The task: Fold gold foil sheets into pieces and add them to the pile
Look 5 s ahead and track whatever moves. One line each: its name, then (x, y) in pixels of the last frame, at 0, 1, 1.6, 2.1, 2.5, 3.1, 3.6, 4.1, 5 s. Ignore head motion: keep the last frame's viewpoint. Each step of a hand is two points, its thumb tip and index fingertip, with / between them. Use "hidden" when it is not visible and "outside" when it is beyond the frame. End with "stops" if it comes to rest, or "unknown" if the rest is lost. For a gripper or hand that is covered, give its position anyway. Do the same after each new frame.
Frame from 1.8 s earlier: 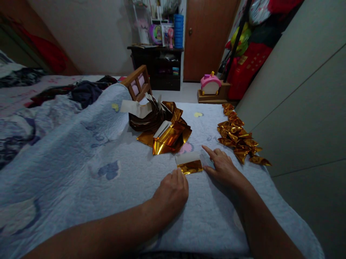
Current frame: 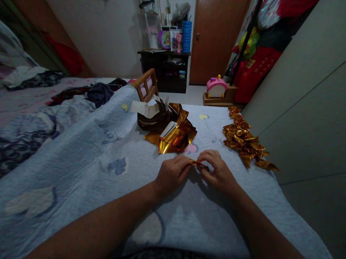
left hand: (190, 165)/(194, 165) (188, 165)/(192, 166) (187, 164)/(192, 163) (186, 162)/(191, 162) (187, 168)/(193, 167) (188, 169)/(191, 167) (187, 171)/(191, 172) (189, 167)/(189, 170) (189, 168)/(186, 170)
right hand: (202, 168)/(197, 164) (200, 165)/(200, 167) (203, 171)/(196, 167) (208, 165)/(201, 162) (213, 170)/(201, 165) (199, 172)/(195, 170) (192, 179)/(191, 176) (192, 170)/(191, 175) (194, 169)/(195, 173)

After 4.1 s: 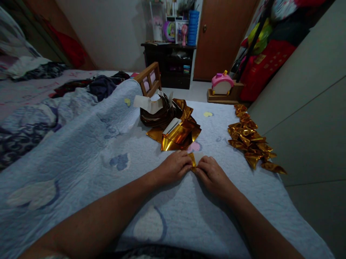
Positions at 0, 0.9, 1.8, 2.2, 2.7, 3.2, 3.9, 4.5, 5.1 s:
gold foil sheet with white backing: (194, 161) (194, 163) (194, 162) (194, 163) (194, 162) (193, 163) (196, 164) (195, 168) (197, 168)
left hand: (192, 166)/(192, 169) (192, 166)/(189, 169) (191, 166)/(188, 167) (191, 166)/(188, 167) (191, 166)/(188, 166) (190, 167)/(187, 166) (189, 167)/(190, 160) (191, 168)/(200, 156) (194, 163)/(195, 151)
right hand: (195, 169)/(194, 174) (197, 168)/(198, 172) (197, 167)/(198, 172) (197, 168)/(198, 169) (193, 168)/(198, 167) (194, 169)/(196, 156) (202, 174)/(200, 148) (198, 163)/(195, 157) (199, 158)/(203, 160)

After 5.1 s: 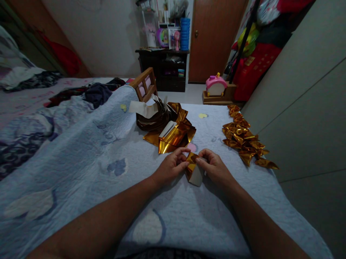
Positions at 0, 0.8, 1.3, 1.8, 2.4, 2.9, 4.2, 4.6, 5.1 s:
gold foil sheet with white backing: (194, 168) (191, 170) (189, 172) (190, 173) (188, 174) (189, 174) (192, 173) stops
left hand: (190, 164)/(191, 152) (191, 162)/(192, 153) (188, 163)/(189, 159) (189, 165)/(188, 165) (186, 163)/(189, 162) (189, 164)/(189, 167) (188, 170)/(190, 168) (188, 171)/(188, 170) (188, 170)/(188, 172)
right hand: (195, 159)/(199, 160) (194, 157)/(197, 160) (195, 163)/(195, 163) (195, 163)/(193, 162) (194, 165)/(191, 167) (194, 166)/(189, 167) (196, 168)/(189, 167) (195, 163)/(193, 165) (198, 163)/(195, 162)

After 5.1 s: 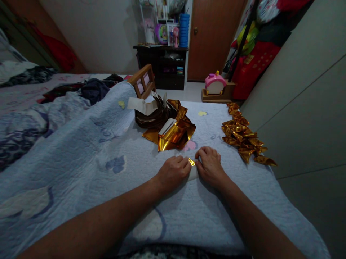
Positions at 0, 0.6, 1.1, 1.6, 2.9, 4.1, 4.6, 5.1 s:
left hand: (188, 167)/(187, 169) (188, 167)/(189, 167) (188, 167)/(188, 167) (189, 166)/(189, 165) (188, 160)/(192, 155) (186, 160)/(191, 159) (189, 162)/(193, 163) (188, 162)/(193, 160)
right hand: (198, 160)/(195, 159) (193, 157)/(194, 154) (200, 162)/(196, 150) (205, 165)/(202, 162) (201, 160)/(200, 162) (199, 167)/(190, 163) (193, 174)/(187, 173) (191, 167)/(188, 169)

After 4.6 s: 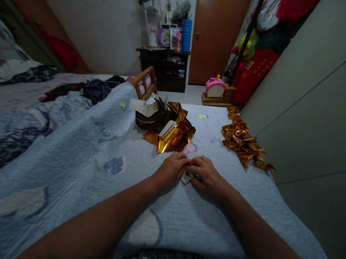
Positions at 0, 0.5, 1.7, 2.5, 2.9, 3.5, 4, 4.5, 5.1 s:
left hand: (188, 165)/(192, 166) (187, 165)/(192, 163) (184, 171)/(190, 171) stops
right hand: (192, 177)/(186, 176) (190, 170)/(187, 172) (184, 174)/(184, 176) (187, 170)/(188, 171) (188, 169)/(188, 172) (188, 169)/(187, 170) (186, 170)/(187, 170) (187, 171)/(188, 170) (190, 172)/(188, 160)

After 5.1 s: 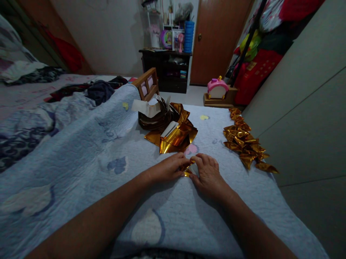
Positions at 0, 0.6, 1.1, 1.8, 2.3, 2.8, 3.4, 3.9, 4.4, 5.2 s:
left hand: (186, 173)/(190, 172) (186, 173)/(194, 169) (190, 169)/(193, 166) stops
right hand: (192, 173)/(190, 161) (199, 165)/(200, 164) (199, 166)/(200, 167) (199, 165)/(199, 166) (201, 165)/(199, 167) (201, 166)/(198, 162) (200, 166)/(197, 160) (202, 167)/(197, 162) (200, 166)/(196, 169) (200, 165)/(195, 168)

